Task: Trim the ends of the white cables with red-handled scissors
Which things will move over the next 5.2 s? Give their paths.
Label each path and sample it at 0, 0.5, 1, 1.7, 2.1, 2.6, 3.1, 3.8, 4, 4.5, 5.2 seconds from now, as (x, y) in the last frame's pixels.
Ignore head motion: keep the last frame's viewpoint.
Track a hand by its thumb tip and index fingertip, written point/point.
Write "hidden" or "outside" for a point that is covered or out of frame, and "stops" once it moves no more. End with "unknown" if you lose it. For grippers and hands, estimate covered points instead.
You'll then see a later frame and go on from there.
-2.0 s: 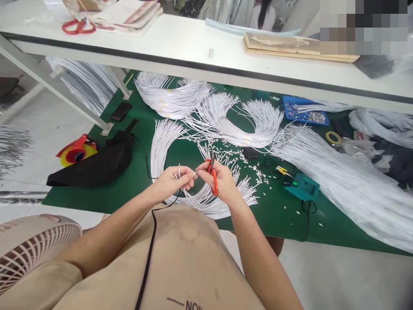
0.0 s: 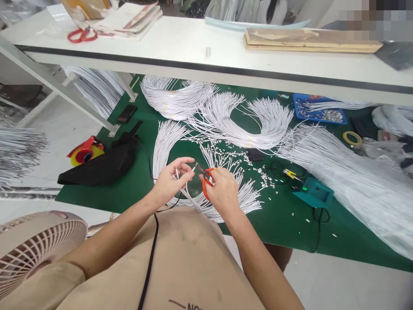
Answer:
red-handled scissors: (206, 179) (206, 180) (207, 181) (217, 172) (200, 170) (200, 175) (197, 177) (209, 168) (208, 170) (202, 176) (198, 186)
few white cables: (185, 191) (184, 190) (183, 189) (187, 183) (184, 185) (180, 188) (178, 188) (178, 189) (177, 189) (179, 188) (188, 180)
left hand: (194, 173)/(195, 161) (194, 174)/(198, 164) (193, 175)/(197, 167) (193, 174)/(194, 161) (192, 177)/(191, 163) (189, 174)/(188, 167) (188, 174)/(189, 169) (187, 171)/(190, 175) (189, 172)/(189, 179) (191, 171)/(186, 167) (186, 170)/(189, 166)
right hand: (204, 175)/(207, 178) (208, 177)/(210, 181) (205, 180)/(212, 186) (213, 159)/(210, 155) (186, 167)/(186, 167) (195, 174)/(199, 177) (197, 176)/(200, 180) (194, 167)/(190, 163) (192, 168)/(189, 168) (191, 169)/(192, 173) (189, 182)/(189, 182)

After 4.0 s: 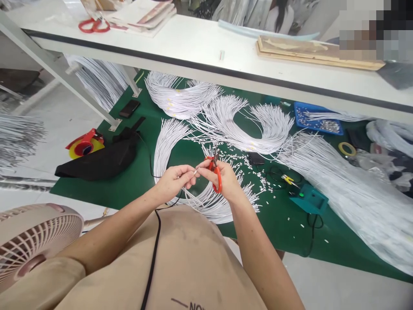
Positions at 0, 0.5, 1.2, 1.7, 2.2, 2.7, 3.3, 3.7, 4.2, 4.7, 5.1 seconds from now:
red-handled scissors: (216, 172) (209, 178) (201, 187) (201, 188) (202, 192) (206, 186) (210, 175) (201, 183) (200, 184) (216, 174) (213, 174)
few white cables: (185, 189) (185, 188) (193, 181) (193, 178) (192, 182) (188, 187) stops
left hand: (196, 173)/(196, 180) (198, 172)/(193, 168) (193, 171)/(194, 166) (194, 176)/(198, 171) (199, 177)/(197, 183) (195, 171)/(196, 172) (198, 175)/(196, 169) (196, 174)/(191, 169) (195, 175)/(189, 170) (196, 175)/(193, 170) (197, 177)/(195, 169)
right hand: (200, 169)/(197, 169) (199, 170)/(199, 174) (193, 182)/(193, 182) (195, 182)/(196, 188) (193, 187)/(191, 191) (196, 182)/(195, 187) (197, 170)/(196, 170) (195, 182)/(203, 189) (198, 181)/(203, 187) (203, 172)/(199, 171) (202, 173)/(199, 174)

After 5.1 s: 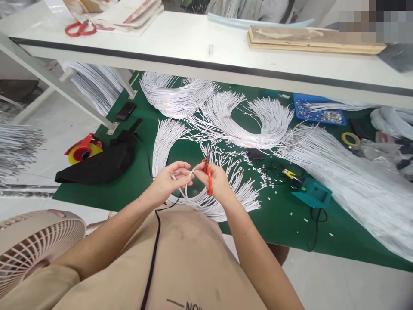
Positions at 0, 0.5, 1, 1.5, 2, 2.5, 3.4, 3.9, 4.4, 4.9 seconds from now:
red-handled scissors: (208, 172) (213, 173) (206, 173) (196, 170) (206, 176) (197, 181) (208, 172) (203, 180) (191, 192) (206, 178)
few white cables: (184, 189) (182, 188) (184, 189) (184, 186) (184, 185) (183, 185) (183, 189) (181, 188) (176, 189) (186, 183)
left hand: (192, 176)/(190, 168) (192, 172)/(191, 169) (193, 176)/(190, 168) (191, 178)/(190, 171) (190, 170)/(190, 168) (189, 171)/(188, 169) (192, 174)/(192, 180) (189, 171)/(183, 167) (186, 168)/(183, 165) (186, 173)/(187, 172)
right hand: (196, 172)/(194, 173) (202, 163)/(198, 168) (197, 166)/(197, 169) (187, 166)/(189, 171) (193, 169)/(195, 171) (192, 177)/(200, 184) (195, 170)/(194, 171) (192, 174)/(193, 179) (181, 192)/(179, 192) (193, 171)/(191, 172)

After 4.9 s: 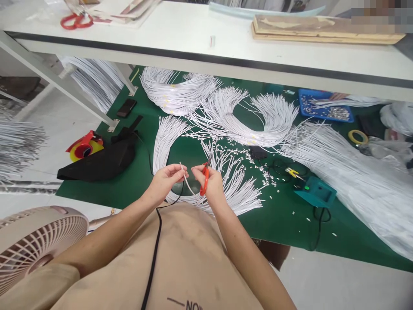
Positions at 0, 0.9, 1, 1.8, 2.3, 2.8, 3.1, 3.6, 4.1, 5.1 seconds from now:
red-handled scissors: (206, 177) (197, 179) (196, 179) (206, 173) (205, 179) (233, 209) (245, 248) (248, 235) (247, 235) (254, 238)
few white cables: (186, 182) (182, 184) (182, 184) (181, 189) (180, 189) (193, 182) (204, 174) hidden hidden hidden
left hand: (185, 172)/(187, 170) (189, 173)/(187, 170) (188, 174)/(186, 170) (189, 176)/(188, 185) (189, 174)/(186, 165) (193, 166)/(191, 161) (206, 153)/(204, 152) (235, 217)/(233, 216) (226, 230)/(236, 217) (228, 218)/(229, 220)
right hand: (193, 169)/(191, 171) (194, 177)/(200, 182) (195, 178)/(200, 182) (193, 173)/(190, 173) (194, 169)/(194, 176) (227, 199)/(225, 205) (242, 236)/(236, 242) (249, 236)/(246, 238) (248, 237)/(245, 241) (252, 229)/(246, 235)

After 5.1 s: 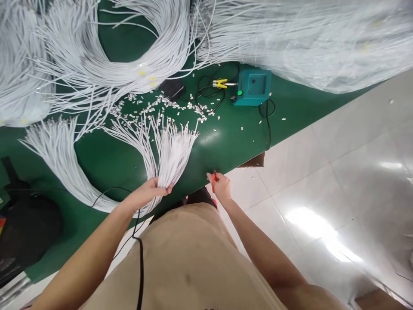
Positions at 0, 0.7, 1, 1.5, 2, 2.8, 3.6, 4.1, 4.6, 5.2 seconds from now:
red-handled scissors: (214, 179) outside outside outside outside (31, 226) outside outside outside (45, 229)
thick bunch of white cables: (168, 172) (13, 238) outside outside outside outside outside outside outside (3, 252)
left hand: (169, 191)/(174, 190) outside/(4, 223) outside outside outside outside outside outside outside outside
right hand: (208, 174)/(208, 180) outside outside outside outside (11, 233)/(46, 219) outside outside outside (25, 246)/(48, 229)

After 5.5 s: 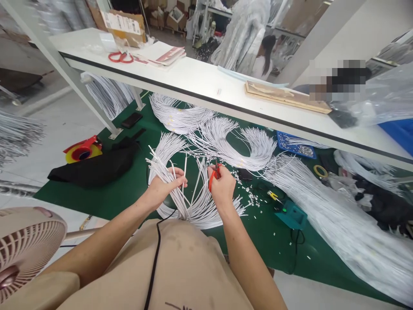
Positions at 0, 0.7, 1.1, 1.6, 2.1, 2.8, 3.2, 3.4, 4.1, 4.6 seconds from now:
red-handled scissors: (214, 175) (206, 180) (204, 185) (200, 189) (198, 188) (212, 182) (208, 186) (212, 186) (207, 189) (217, 180)
left hand: (186, 178)/(184, 174) (194, 182)/(189, 175) (191, 179)/(192, 175) (191, 180)/(188, 178) (191, 179)/(183, 180) (192, 182)/(185, 182) (195, 186)/(187, 183) (196, 186)/(189, 182) (192, 181)/(184, 177) (189, 178)/(190, 177)
right hand: (211, 169)/(210, 170) (192, 176)/(189, 178) (199, 183)/(202, 186) (196, 185)/(202, 193) (196, 186)/(201, 193) (198, 179)/(195, 176) (196, 180)/(193, 178) (197, 179)/(192, 181) (198, 179)/(195, 183) (213, 164)/(211, 158)

